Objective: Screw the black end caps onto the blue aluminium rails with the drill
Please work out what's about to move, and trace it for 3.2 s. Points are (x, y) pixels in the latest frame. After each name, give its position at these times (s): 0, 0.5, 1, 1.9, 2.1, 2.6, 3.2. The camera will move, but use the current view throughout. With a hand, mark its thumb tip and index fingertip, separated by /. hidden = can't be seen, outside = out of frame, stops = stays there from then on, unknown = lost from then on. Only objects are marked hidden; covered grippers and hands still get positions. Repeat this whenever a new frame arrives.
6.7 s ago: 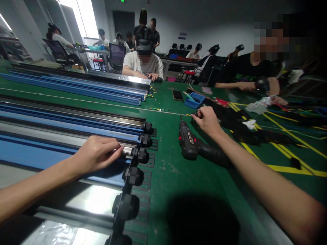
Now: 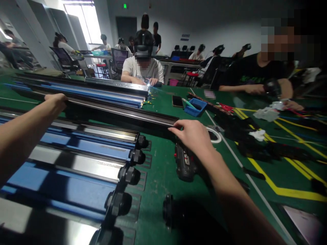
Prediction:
long black and silver aluminium rail: (105, 114) (102, 119) (102, 121) (85, 119) (85, 119) (83, 117) (78, 119)
right hand: (171, 128)/(174, 128) (160, 132)/(164, 132) (158, 132)/(161, 133) (131, 126)/(143, 130) (133, 124)/(138, 131) (137, 115)/(139, 121) (139, 126)/(141, 124)

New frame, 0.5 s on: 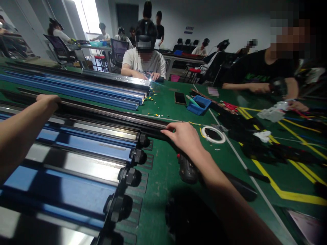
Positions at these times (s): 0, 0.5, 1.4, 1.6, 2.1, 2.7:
long black and silver aluminium rail: (100, 116) (100, 117) (81, 115) (81, 115) (79, 113) (74, 114)
right hand: (163, 131)/(166, 131) (160, 130)/(163, 132) (131, 123)/(145, 128) (133, 121)/(139, 129) (139, 112)/(140, 118) (140, 123)/(142, 121)

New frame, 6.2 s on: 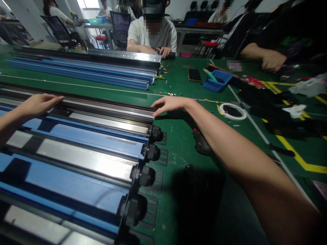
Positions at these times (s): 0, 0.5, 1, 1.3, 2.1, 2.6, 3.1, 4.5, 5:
black end cap: (191, 180) (191, 180) (191, 180) (188, 174) (160, 119) stops
long black and silver aluminium rail: (79, 105) (78, 105) (85, 102) (85, 102) (90, 104) (92, 103) (92, 103) (87, 100) (89, 100)
left hand: (63, 100)/(59, 101) (64, 100)/(62, 101) (84, 98)/(82, 97) (134, 100)/(133, 98) (138, 100)/(128, 109) stops
right hand: (155, 115)/(151, 111) (163, 96)/(160, 96) (216, 195)/(203, 175) (199, 192)/(202, 186) (159, 125)/(159, 121) (158, 124)/(158, 119) stops

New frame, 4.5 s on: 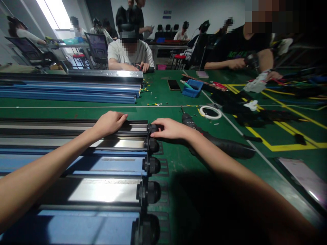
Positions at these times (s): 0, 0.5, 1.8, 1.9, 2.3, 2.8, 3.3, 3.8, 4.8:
long black and silver aluminium rail: (77, 125) (77, 125) (74, 125) (73, 125) (73, 125) (72, 126) (71, 126) (68, 126) (72, 125)
left hand: (129, 116)/(120, 125) (129, 115)/(121, 125) (128, 116)/(120, 125) (128, 116)/(120, 125) (128, 116)/(121, 125) (128, 116)/(120, 125) (128, 116)/(120, 125) (153, 118)/(149, 121) (146, 102)/(146, 116)
right hand: (151, 136)/(151, 130) (152, 136)/(151, 130) (156, 173)/(155, 165) (155, 172)/(154, 165) (161, 164)/(166, 161) (155, 134)/(152, 130) (153, 134)/(150, 130) (157, 132)/(151, 129) (192, 117)/(195, 120)

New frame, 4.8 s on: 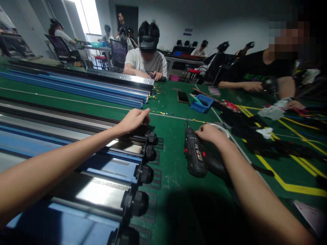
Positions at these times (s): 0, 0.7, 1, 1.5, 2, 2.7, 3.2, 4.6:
left hand: (151, 109)/(149, 123) (144, 119)/(140, 124) (144, 118)/(139, 125) (145, 119)/(137, 125) (146, 121)/(139, 126) (143, 130)/(146, 131) (142, 129)/(140, 131) (142, 129)/(141, 132)
right hand: (197, 133)/(199, 137) (190, 119)/(191, 123) (186, 116)/(187, 119) (187, 117)/(187, 120) (188, 117)/(189, 121) (180, 113)/(184, 116) (153, 142)/(153, 138) (157, 141)/(152, 134)

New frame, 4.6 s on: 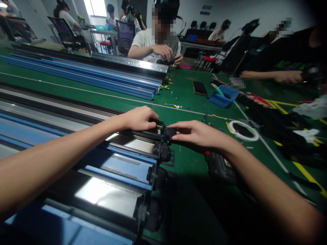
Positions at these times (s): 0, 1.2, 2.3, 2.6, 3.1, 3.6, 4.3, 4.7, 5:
black cordless drill: (220, 165) (220, 165) (223, 159) (223, 160) (240, 154) (291, 143) (254, 140) (251, 141) (247, 141)
left hand: (155, 124)/(152, 127) (155, 124)/(155, 127) (172, 126)/(162, 127) (168, 126)/(162, 127) (165, 124)/(161, 126) (163, 114)/(154, 117) (163, 118)/(154, 124) stops
right hand: (174, 139)/(166, 131) (167, 140)/(165, 134) (245, 180)/(232, 156) (229, 168)/(225, 141) (238, 163)/(237, 137) (269, 145)/(246, 140) (256, 146)/(235, 147) (254, 150)/(238, 151) (250, 149)/(231, 150)

